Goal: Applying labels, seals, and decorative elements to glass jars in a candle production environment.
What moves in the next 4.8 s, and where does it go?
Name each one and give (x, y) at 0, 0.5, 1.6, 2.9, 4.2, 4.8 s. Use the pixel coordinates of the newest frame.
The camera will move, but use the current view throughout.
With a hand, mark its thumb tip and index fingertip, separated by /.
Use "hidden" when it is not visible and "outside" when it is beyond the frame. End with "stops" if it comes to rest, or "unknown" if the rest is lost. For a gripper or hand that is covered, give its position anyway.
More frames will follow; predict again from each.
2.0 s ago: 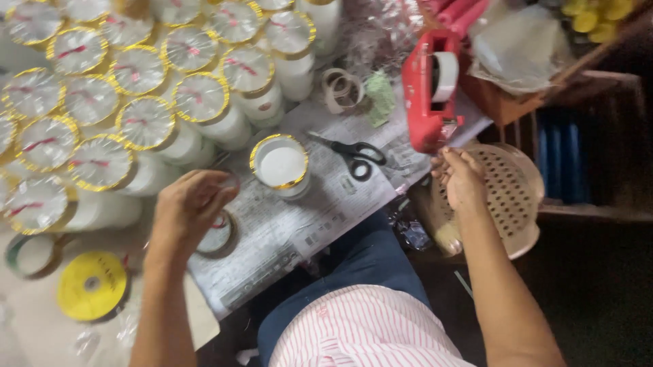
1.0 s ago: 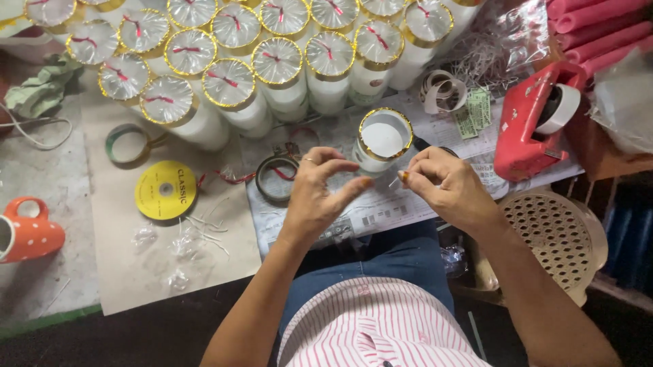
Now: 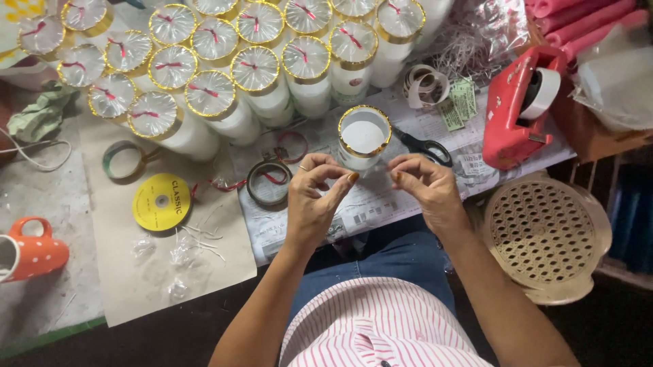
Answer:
clear plastic wrapping bag: hidden hidden hidden (628, 68) (631, 73) (571, 126)
strip of clear tape: (373, 175) (368, 158) (364, 149) hidden hidden hidden
left hand: (356, 175)/(352, 173) (349, 158)/(345, 155) (336, 142)/(331, 139) (366, 161)/(357, 168) (265, 209)/(262, 195) (376, 189)/(374, 162)
right hand: (392, 174)/(392, 172) (389, 155)/(392, 155) (394, 142)/(398, 133) (650, 71)/(638, 69) outside (532, 130)/(570, 131)

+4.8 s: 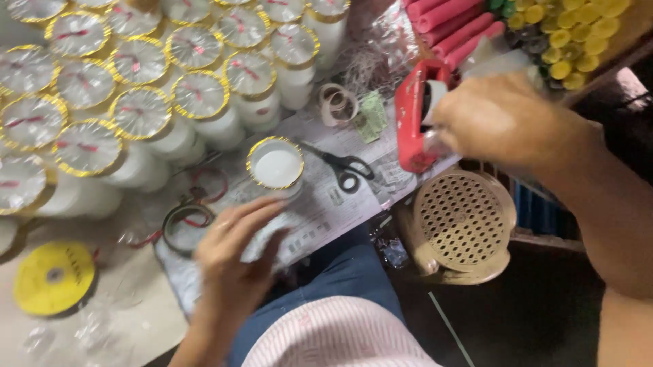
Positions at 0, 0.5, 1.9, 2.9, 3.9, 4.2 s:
white candle in gold-rimmed glass jar: (276, 168) (276, 168) (276, 168) (276, 168) (276, 168) (282, 182)
clear plastic wrapping bag: (459, 138) (318, 228) (294, 293) (278, 252) (207, 242) (224, 207)
left hand: (292, 231)/(283, 205) (287, 231)/(283, 244) (287, 266)/(276, 285) (271, 277)/(255, 284) (172, 246)/(178, 236) (195, 220)/(203, 194)
right hand: (429, 145)/(459, 141) (357, 156)/(327, 144) (295, 282)/(295, 280) (287, 240)/(294, 241) (259, 198)/(252, 146) (281, 192)/(272, 146)

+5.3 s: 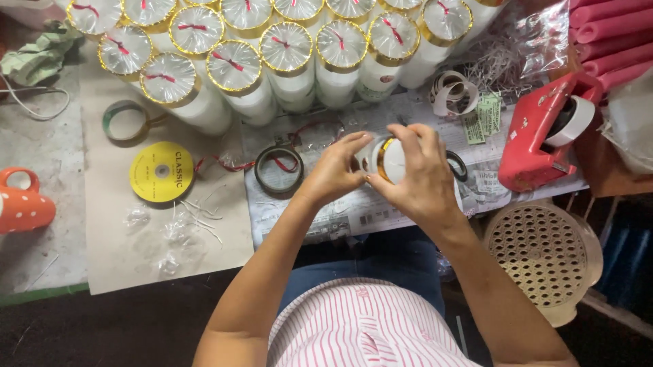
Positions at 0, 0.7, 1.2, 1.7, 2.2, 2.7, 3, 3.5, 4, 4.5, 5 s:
white candle in gold-rimmed glass jar: (383, 159) (383, 152) (383, 152) (383, 152) (383, 152) (422, 136) (391, 156) (384, 171) stops
clear plastic wrapping bag: (365, 163) (372, 165) (385, 118) (384, 115) (397, 131) (407, 126) (387, 138) (364, 166) stops
left hand: (363, 173)/(376, 131) (345, 154)/(342, 139) (342, 105)/(330, 86) (324, 100)/(359, 105) (409, 137)/(382, 124) (442, 65)/(414, 87) (409, 73)/(396, 105) (287, 146)/(296, 158) (305, 193)/(307, 182) (286, 189)/(280, 176) (289, 144)/(279, 151)
right hand: (369, 176)/(391, 127) (398, 146)/(396, 148) (440, 115)/(437, 112) (420, 141)/(416, 111) unknown

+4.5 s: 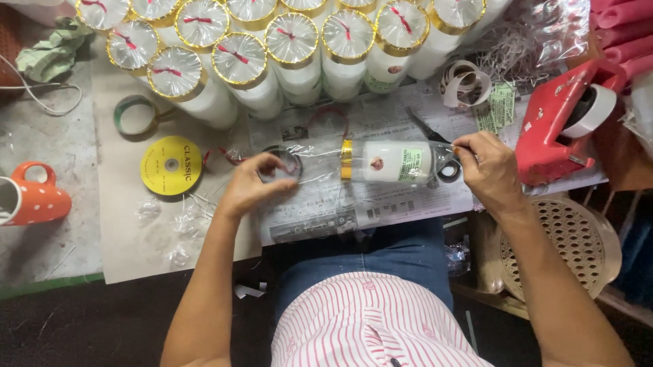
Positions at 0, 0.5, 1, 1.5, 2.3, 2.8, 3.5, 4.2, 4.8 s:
white candle in gold-rimmed glass jar: (386, 162) (388, 159) (386, 158) (384, 159) (384, 159) (388, 153) (393, 147) (391, 146) (384, 147)
clear plastic wrapping bag: (367, 163) (370, 161) (377, 161) (374, 162) (371, 164) (376, 162) (384, 161) (382, 158) (378, 160)
strip of clear tape: hidden hidden hidden hidden hidden hidden hidden (485, 189) (412, 122)
left hand: (293, 182)/(287, 169) (295, 138)/(286, 144) (364, 166)/(357, 127) (356, 168)/(354, 148) (353, 153)/(341, 156) (350, 151)/(363, 152) (348, 177)/(360, 139) (349, 178)/(358, 138) (341, 172)/(360, 139)
right hand: (456, 147)/(455, 147) (457, 149)/(456, 151) (452, 151)/(453, 152) (418, 167)/(421, 147) (426, 160)/(430, 160) (444, 150)/(445, 156) (590, 155)/(588, 159) (514, 183)/(517, 184) (413, 135)/(416, 127)

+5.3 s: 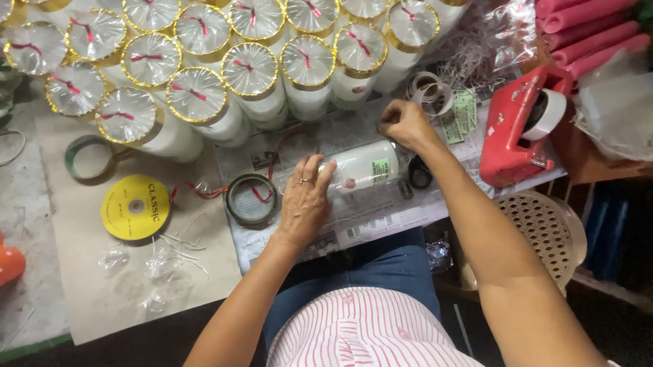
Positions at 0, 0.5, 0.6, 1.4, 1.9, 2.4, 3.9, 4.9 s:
strip of clear tape: hidden hidden hidden (421, 180) (331, 163) hidden hidden hidden
left hand: (317, 194)/(333, 164) (324, 199)/(332, 160) (324, 200)/(332, 160) (326, 198)/(331, 159) (332, 201)/(313, 152) (343, 196)/(322, 159) (365, 153)/(362, 138) (366, 166)/(362, 151)
right hand: (380, 128)/(382, 119) (549, 152)/(548, 156) (547, 152)/(548, 152) (431, 180)/(431, 178) (331, 169)/(337, 156) (350, 146)/(352, 146) (358, 175)/(358, 169) (538, 144)/(538, 147)

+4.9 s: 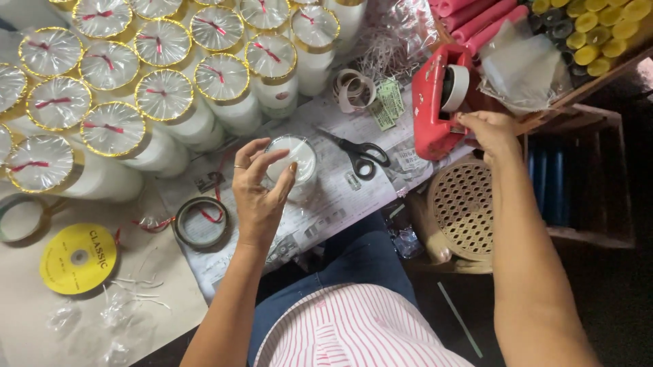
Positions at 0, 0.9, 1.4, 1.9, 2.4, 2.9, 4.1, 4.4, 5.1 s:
white candle in gold-rimmed glass jar: (293, 168) (293, 167) (290, 167) (288, 165) (291, 167) (294, 168) (294, 168) (293, 170) (307, 165)
clear plastic wrapping bag: (294, 171) (293, 169) (292, 172) (290, 171) (292, 171) (295, 171) (294, 175) (292, 173) (302, 151)
strip of clear tape: hidden (346, 158) (292, 160) hidden hidden hidden hidden hidden hidden
left hand: (295, 164)/(288, 150) (295, 162)/(287, 155) (285, 162)/(286, 156) (285, 164)/(283, 160) (284, 164)/(282, 161) (287, 162)/(284, 160) (271, 190)/(270, 180) (275, 187)/(323, 193) (331, 193)/(289, 142)
right hand: (460, 116)/(462, 119) (364, 153)/(360, 152) (295, 169)/(297, 156) (282, 122)/(285, 125) (465, 113)/(468, 116) (461, 147)/(463, 148) (284, 176)/(268, 122) (263, 141)/(262, 150) (309, 177)/(306, 133)

